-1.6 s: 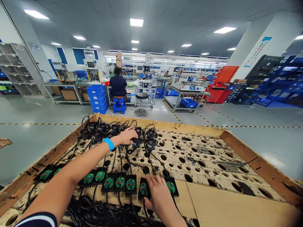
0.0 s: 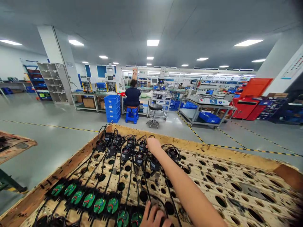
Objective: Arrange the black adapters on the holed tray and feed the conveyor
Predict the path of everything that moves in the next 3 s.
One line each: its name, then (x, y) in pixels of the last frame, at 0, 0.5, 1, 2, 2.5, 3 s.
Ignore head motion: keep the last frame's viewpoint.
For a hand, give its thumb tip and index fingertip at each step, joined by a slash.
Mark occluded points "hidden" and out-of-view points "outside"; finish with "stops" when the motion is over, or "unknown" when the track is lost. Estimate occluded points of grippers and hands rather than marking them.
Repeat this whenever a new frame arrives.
left hand: (166, 224)/(166, 221) (167, 225)/(168, 224) outside/(171, 220) unknown
right hand: (147, 145)/(149, 145) (147, 140)/(151, 141) outside/(210, 226) unknown

